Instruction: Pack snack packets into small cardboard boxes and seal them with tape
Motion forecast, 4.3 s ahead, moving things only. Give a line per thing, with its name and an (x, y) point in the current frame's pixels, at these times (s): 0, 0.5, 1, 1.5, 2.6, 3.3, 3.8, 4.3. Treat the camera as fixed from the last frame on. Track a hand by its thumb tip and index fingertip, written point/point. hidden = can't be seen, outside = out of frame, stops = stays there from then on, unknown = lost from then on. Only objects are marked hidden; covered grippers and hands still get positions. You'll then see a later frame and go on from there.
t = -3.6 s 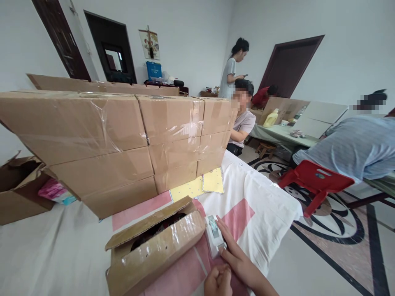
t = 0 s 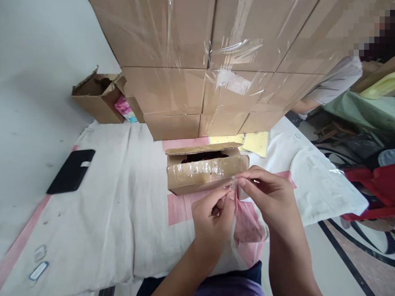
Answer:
small cardboard box: (207, 169) (207, 169) (206, 166) (203, 166) (208, 175) (344, 166) (298, 121) (298, 121)
strip of clear tape: (233, 186) (235, 185) (243, 155) (218, 157) hidden hidden hidden hidden
left hand: (231, 195)/(237, 201) (230, 193)/(236, 194) (199, 168)/(215, 146) (215, 171)/(212, 154) (223, 191)/(212, 179) (167, 195)/(168, 196) (145, 187)/(140, 197) (81, 123)/(66, 121)
right hand: (237, 180)/(235, 176) (236, 178)/(237, 182) (246, 161)/(245, 165) (220, 156)/(221, 158) (234, 196)/(237, 158) (343, 176)/(381, 169) (288, 112)/(295, 107) (113, 125)/(118, 113)

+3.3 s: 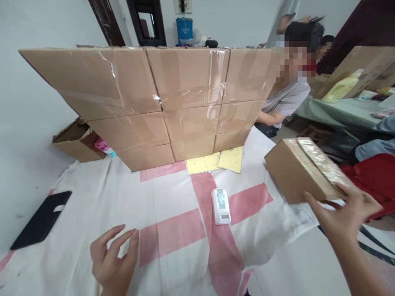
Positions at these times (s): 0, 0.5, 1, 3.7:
small cardboard box: (305, 171) (264, 134) stops
small cardboard box: (79, 141) (79, 141) (79, 141) (149, 193)
pink and blue snack packet: (105, 148) (105, 148) (105, 148) (167, 222)
left hand: (131, 233)/(130, 235) (108, 227)/(102, 240) (54, 168)/(38, 169) (98, 191)/(116, 187)
right hand: (299, 184)/(326, 172) (240, 133)/(245, 127) (84, 165)/(92, 152) (130, 237)/(130, 234)

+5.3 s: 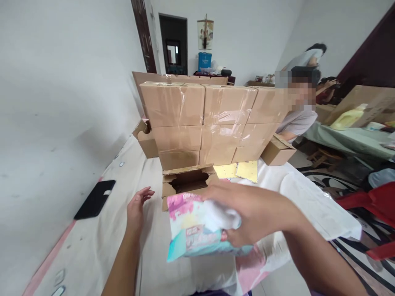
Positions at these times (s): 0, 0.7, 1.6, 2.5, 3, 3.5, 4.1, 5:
pink and blue snack packet: hidden (173, 165) (183, 178) (182, 183) (184, 182) (184, 186) (190, 180) hidden
left hand: (140, 195)/(148, 189) (179, 188)/(181, 181) (165, 172)/(164, 175) (168, 173)/(173, 172) (168, 174)/(175, 174) (168, 173)/(176, 174) (172, 170)/(165, 155) (177, 183)/(182, 179)

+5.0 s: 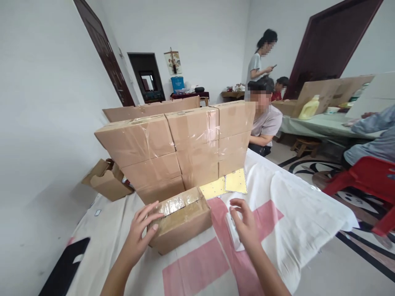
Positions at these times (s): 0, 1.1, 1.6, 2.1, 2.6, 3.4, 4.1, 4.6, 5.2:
strip of clear tape: hidden hidden hidden hidden hidden (247, 244) (247, 252) (226, 257) (184, 223)
left hand: (157, 224)/(164, 216) (239, 240)/(238, 239) (241, 230)/(241, 238) (244, 231)/(238, 242) (246, 231)/(241, 242) (251, 243)/(248, 256) (250, 256)/(252, 264) (226, 265)/(229, 262) (174, 243)/(170, 250)
right hand: (230, 206)/(229, 203) (234, 202)/(229, 208) (235, 202)/(230, 209) (235, 202)/(231, 209) (236, 203)/(233, 210) (235, 203)/(232, 210) (232, 203)/(230, 209) (231, 262)/(226, 257) (183, 209)/(185, 215)

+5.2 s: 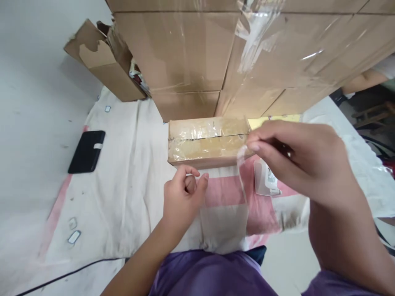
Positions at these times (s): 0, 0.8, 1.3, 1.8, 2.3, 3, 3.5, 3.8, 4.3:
small cardboard box: (209, 141) (208, 142) (210, 143) (208, 142) (211, 144) (206, 143) (206, 143) (205, 134) (205, 133)
strip of clear tape: (242, 164) (215, 131) (224, 134) (227, 135) (228, 139) hidden hidden hidden hidden
small white label sticker: hidden hidden hidden hidden hidden hidden (267, 138) (245, 147) (242, 145)
left hand: (206, 174)/(198, 179) (219, 166)/(204, 136) (226, 168)/(214, 137) (233, 167)/(226, 140) (236, 169)/(227, 146) (199, 187)/(201, 183) (193, 157)/(189, 142) (187, 141)/(183, 127) (184, 138)/(187, 127)
right hand: (246, 144)/(243, 153) (214, 130)/(223, 135) (226, 133)/(235, 139) (227, 131)/(232, 136) (261, 103)/(265, 98) (258, 138)/(257, 143) (270, 138)/(267, 141) (251, 147)/(251, 151) (247, 149)/(244, 151)

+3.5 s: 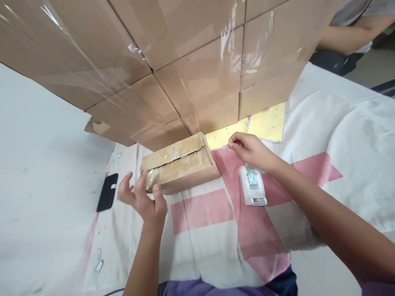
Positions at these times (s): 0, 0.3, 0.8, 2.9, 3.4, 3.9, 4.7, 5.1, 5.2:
small cardboard box: (179, 164) (178, 157) (177, 157) (168, 165) (168, 166) (169, 167) (168, 170) (172, 174) (171, 173)
small white label sticker: (230, 146) (211, 160) (210, 158) hidden hidden hidden hidden hidden hidden
left hand: (156, 185)/(149, 173) (150, 172)/(154, 158) (148, 169)/(156, 158) unknown
right hand: (230, 145)/(231, 148) (217, 159)/(217, 162) (216, 161)/(211, 164) (194, 201)/(191, 175) (195, 201)/(191, 175) (188, 198)/(188, 173) (187, 196)/(189, 174) (187, 199)/(187, 178) (188, 199)/(186, 178)

